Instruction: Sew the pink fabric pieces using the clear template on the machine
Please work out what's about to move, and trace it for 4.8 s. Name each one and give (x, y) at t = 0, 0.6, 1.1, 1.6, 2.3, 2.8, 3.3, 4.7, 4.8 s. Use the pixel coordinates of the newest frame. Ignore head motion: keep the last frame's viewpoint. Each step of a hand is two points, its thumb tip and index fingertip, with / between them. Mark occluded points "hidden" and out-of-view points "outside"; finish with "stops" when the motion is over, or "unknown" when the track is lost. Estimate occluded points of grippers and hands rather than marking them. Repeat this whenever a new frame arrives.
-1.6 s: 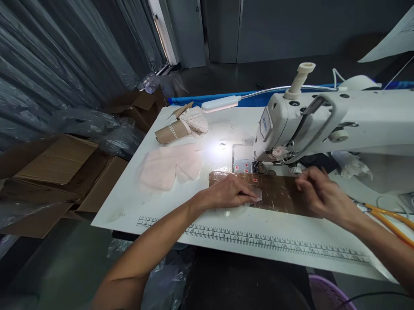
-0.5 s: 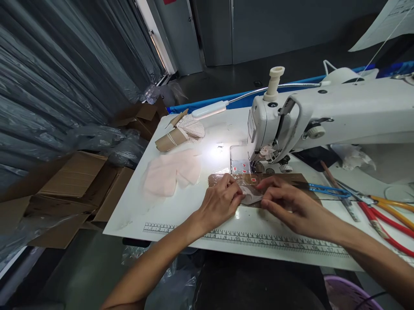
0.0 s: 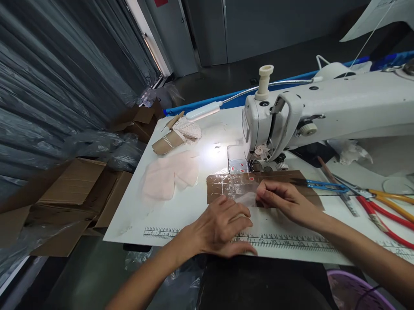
sheer pale pink fabric piece: (246, 201) (247, 196) (248, 193) (236, 166) (247, 197) (241, 186) (237, 191) (238, 188) (238, 188)
left hand: (256, 244)/(246, 226) (265, 219)/(257, 188) (247, 190)/(244, 190) (233, 171)/(230, 163) (259, 204)/(261, 200) (255, 204)/(254, 200) (248, 224)/(247, 224) (250, 219)/(254, 216) (250, 219)/(254, 216)
right hand: (261, 190)/(265, 203) (324, 157)/(319, 162) (272, 188)/(267, 184) (253, 184)/(255, 190) (284, 200)/(279, 203) unknown

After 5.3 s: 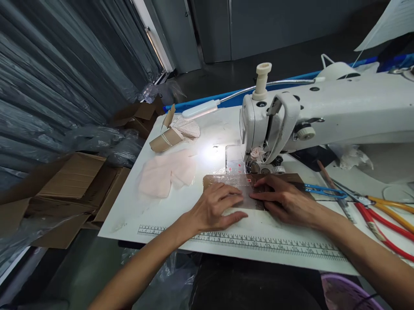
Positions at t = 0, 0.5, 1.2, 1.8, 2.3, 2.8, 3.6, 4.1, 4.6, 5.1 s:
sheer pale pink fabric piece: (238, 194) (240, 191) (238, 190) (239, 189) (239, 190) (241, 189) (240, 188) (240, 183) (239, 170) (236, 164)
left hand: (250, 219)/(245, 202) (248, 191)/(246, 179) (245, 183)/(246, 171) (246, 183)/(246, 172) (247, 183)/(246, 172) (248, 184)/(245, 176) (245, 189)/(246, 179) (247, 182)/(244, 173) (247, 177)/(243, 168) (245, 191)/(244, 188)
right hand: (265, 202)/(250, 199) (261, 200)/(247, 194) (260, 193)/(246, 183) (261, 193)/(245, 183) (259, 193)/(246, 182) (262, 195)/(248, 184) (261, 194)/(247, 180) (260, 193)/(248, 179) (260, 192)/(249, 177) (266, 178)/(259, 180)

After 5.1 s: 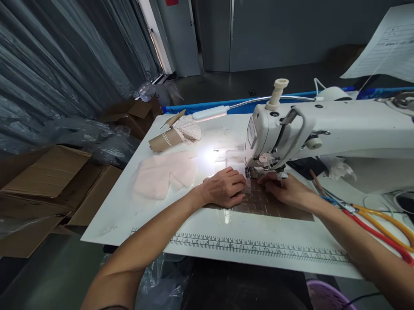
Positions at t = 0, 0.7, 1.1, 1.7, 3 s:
left hand: (246, 195)/(244, 193) (245, 200)/(247, 195) (242, 195)/(246, 194) (246, 193)/(247, 195) (243, 196)/(246, 184)
right hand: (265, 184)/(258, 186) (259, 192)/(247, 185) (261, 187)/(250, 180) (262, 186)/(249, 182) (258, 192)/(248, 181)

